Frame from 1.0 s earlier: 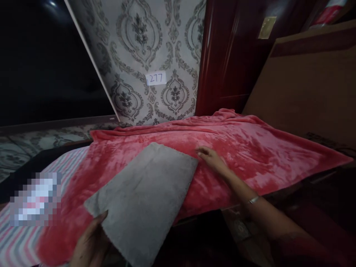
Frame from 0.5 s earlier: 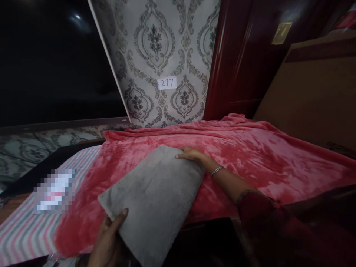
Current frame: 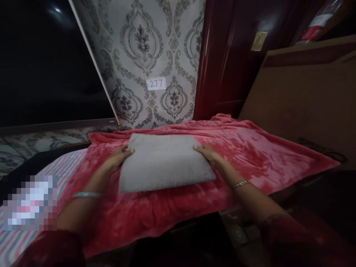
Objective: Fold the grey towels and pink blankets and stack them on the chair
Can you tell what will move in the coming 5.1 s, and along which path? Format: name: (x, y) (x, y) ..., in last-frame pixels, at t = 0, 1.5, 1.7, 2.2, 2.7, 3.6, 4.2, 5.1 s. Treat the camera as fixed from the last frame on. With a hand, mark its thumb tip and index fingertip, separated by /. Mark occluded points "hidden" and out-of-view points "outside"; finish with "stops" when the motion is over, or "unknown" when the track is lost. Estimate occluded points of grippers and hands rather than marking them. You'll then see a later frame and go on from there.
folded grey towel: (165, 161) (171, 166) (173, 164) (168, 164) (171, 165) (169, 165) (169, 165) (166, 166)
left hand: (138, 152)/(134, 146) (145, 148)/(142, 144) (163, 154)/(160, 144) (179, 185)/(175, 167) (148, 165)/(145, 155) (164, 149)/(160, 143) (155, 173)/(154, 160) (136, 162)/(136, 160)
right hand: (191, 147)/(193, 149) (192, 155)/(193, 156) (195, 154)/(194, 156) (196, 158)/(198, 157) (197, 157)/(198, 155) (177, 153)/(180, 144) (178, 170)/(179, 157) (200, 157)/(201, 150)

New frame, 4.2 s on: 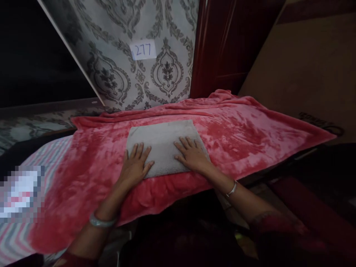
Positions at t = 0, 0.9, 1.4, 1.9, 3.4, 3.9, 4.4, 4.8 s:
folded grey towel: (164, 148) (161, 149) (160, 148) (164, 155) (160, 147) (345, 140) outside outside
left hand: (150, 157)/(148, 144) (128, 147)/(128, 145) (131, 143)/(130, 142) (122, 135)/(132, 137) unknown
right hand: (174, 152)/(174, 139) (197, 138)/(197, 130) (190, 133)/(189, 123) (193, 172)/(189, 151) (187, 140)/(179, 124) unknown

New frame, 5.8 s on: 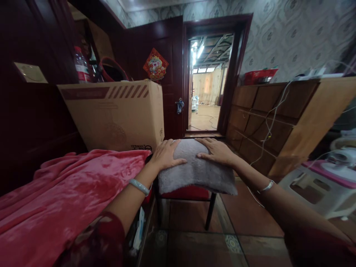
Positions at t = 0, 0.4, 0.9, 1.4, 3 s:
left hand: (187, 161)/(182, 139) (187, 161)/(181, 140) (96, 251)/(99, 215) unknown

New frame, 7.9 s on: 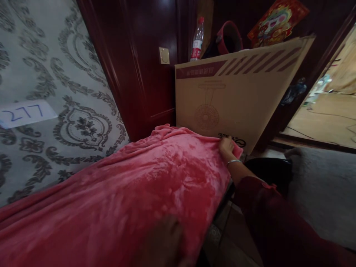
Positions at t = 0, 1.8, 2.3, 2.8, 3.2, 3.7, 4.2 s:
pink fleece blanket: (125, 204) (143, 177) (141, 173) (119, 250) stops
left hand: (175, 243)/(180, 227) (160, 187)/(160, 172) (161, 189)/(162, 172) (162, 185)/(161, 171) (162, 201)/(162, 186) outside unknown
right hand: (225, 142)/(223, 142) (183, 134)/(185, 134) (186, 133)/(187, 133) (188, 141)/(190, 139) (191, 155)/(192, 150) (190, 175)/(191, 169) (163, 220)/(154, 203)

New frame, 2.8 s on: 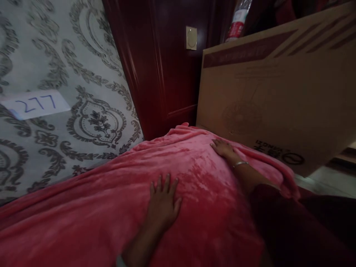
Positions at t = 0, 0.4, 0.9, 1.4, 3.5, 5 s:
pink fleece blanket: (147, 193) (147, 193) (147, 193) (147, 193) (147, 193) (145, 233)
left hand: (176, 199)/(176, 180) (177, 225)/(178, 202) outside unknown
right hand: (211, 145)/(212, 142) (215, 165)/(216, 158) (214, 193)/(213, 183) (176, 250)/(166, 220) (100, 256)/(98, 239) outside/(140, 261)

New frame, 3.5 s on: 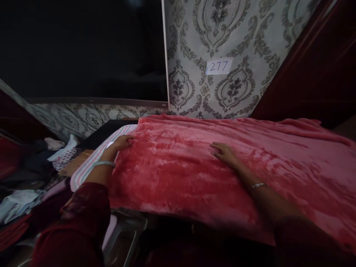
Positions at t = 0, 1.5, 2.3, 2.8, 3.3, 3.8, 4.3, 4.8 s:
left hand: (135, 143)/(135, 140) (147, 144)/(151, 144) (166, 146)/(163, 144) (161, 142)/(160, 144) (155, 138)/(155, 140) (156, 140)/(157, 145) (158, 141)/(157, 144) (159, 150)/(158, 150)
right hand: (211, 152)/(209, 146) (245, 166)/(241, 166) (241, 153)/(240, 149) (246, 148)/(244, 151) (251, 146)/(248, 147) (251, 144)/(250, 150) (247, 146)/(245, 152) (255, 157)/(251, 157)

